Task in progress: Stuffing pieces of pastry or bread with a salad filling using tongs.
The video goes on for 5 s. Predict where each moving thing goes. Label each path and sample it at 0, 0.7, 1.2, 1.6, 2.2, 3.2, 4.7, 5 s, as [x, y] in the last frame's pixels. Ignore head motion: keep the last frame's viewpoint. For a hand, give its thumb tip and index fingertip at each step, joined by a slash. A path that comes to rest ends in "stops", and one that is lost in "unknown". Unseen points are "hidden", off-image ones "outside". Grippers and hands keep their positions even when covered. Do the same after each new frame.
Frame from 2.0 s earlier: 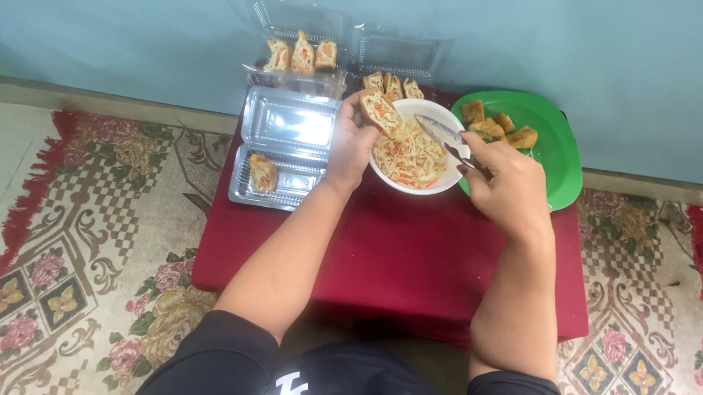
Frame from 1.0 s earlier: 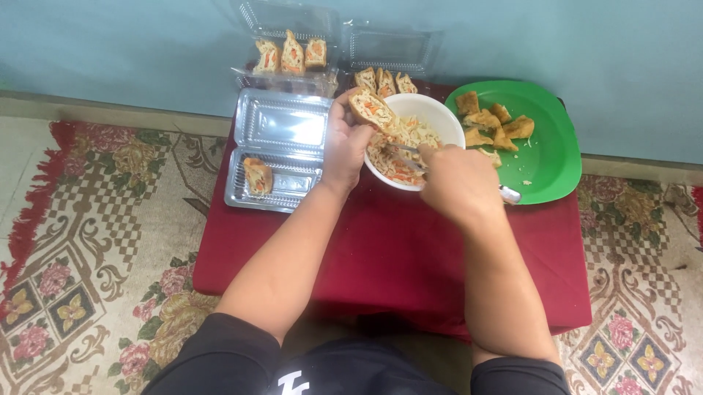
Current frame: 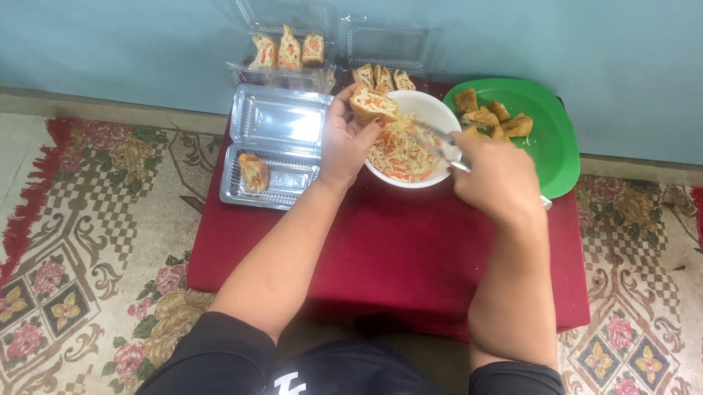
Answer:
stuffed fried pastry pocket: [373, 105] [372, 106] [374, 107] [374, 107] [376, 111] [369, 113] [358, 103] [359, 103]
metal tongs: [448, 148] [439, 158] [433, 131] [435, 132] [443, 140] [449, 131] [450, 134] [456, 147]
left hand: [384, 125]/[365, 87] [384, 125]/[362, 89] [386, 127]/[364, 91] [384, 129]/[364, 92] [376, 129]/[374, 92] [364, 115]/[366, 93] stops
right hand: [456, 172]/[453, 141] [446, 172]/[438, 145] [436, 153]/[435, 118] [440, 158]/[440, 121] [445, 158]/[443, 124] [448, 149]/[450, 113] [447, 155]/[451, 119] [462, 168]/[460, 142]

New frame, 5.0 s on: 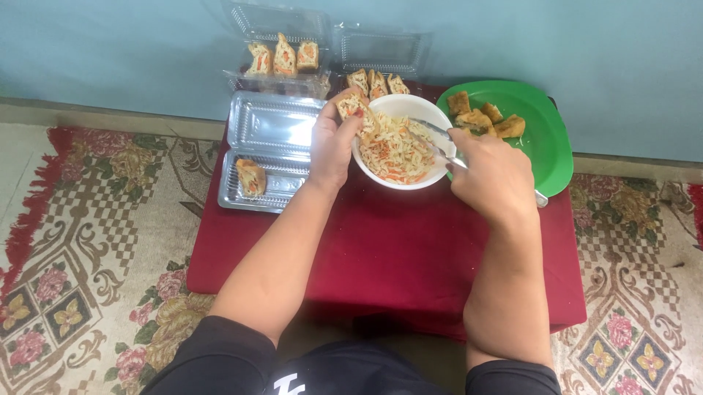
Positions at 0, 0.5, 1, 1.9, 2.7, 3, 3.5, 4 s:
stuffed fried pastry pocket: [351, 105] [359, 109] [356, 110] [357, 111] [358, 112] [356, 113] [356, 117] [358, 119]
metal tongs: [449, 147] [438, 150] [441, 149] [451, 144] [412, 143] [418, 142] [442, 145] [444, 149]
left hand: [361, 117]/[355, 90] [364, 131]/[352, 86] [364, 131]/[349, 86] [359, 137]/[349, 88] [361, 143]/[353, 91] [354, 135]/[352, 91] [350, 117]/[354, 92] [355, 124]/[358, 93]
right hand: [456, 168]/[453, 142] [445, 165]/[440, 139] [445, 162]/[442, 139] [457, 162]/[455, 130] [421, 156]/[410, 126] [426, 161]/[418, 125] [440, 160]/[451, 133] [437, 157]/[453, 133]

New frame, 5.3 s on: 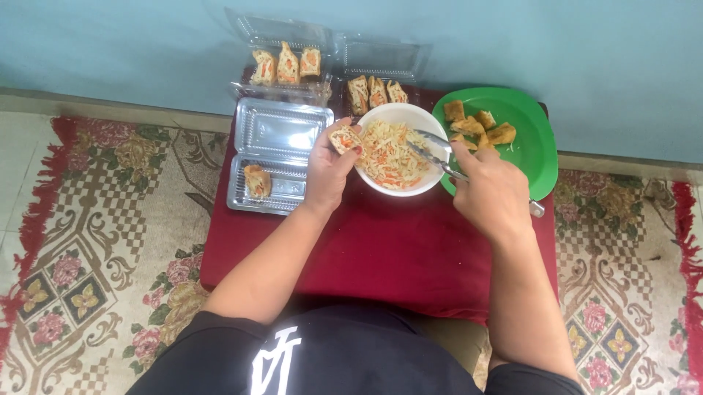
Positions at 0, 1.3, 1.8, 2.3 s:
left hand: [361, 151]/[349, 120] [370, 164]/[336, 110] stops
right hand: [458, 181]/[457, 150] [441, 173]/[436, 152] [448, 185]/[447, 161] [454, 154]/[444, 150]

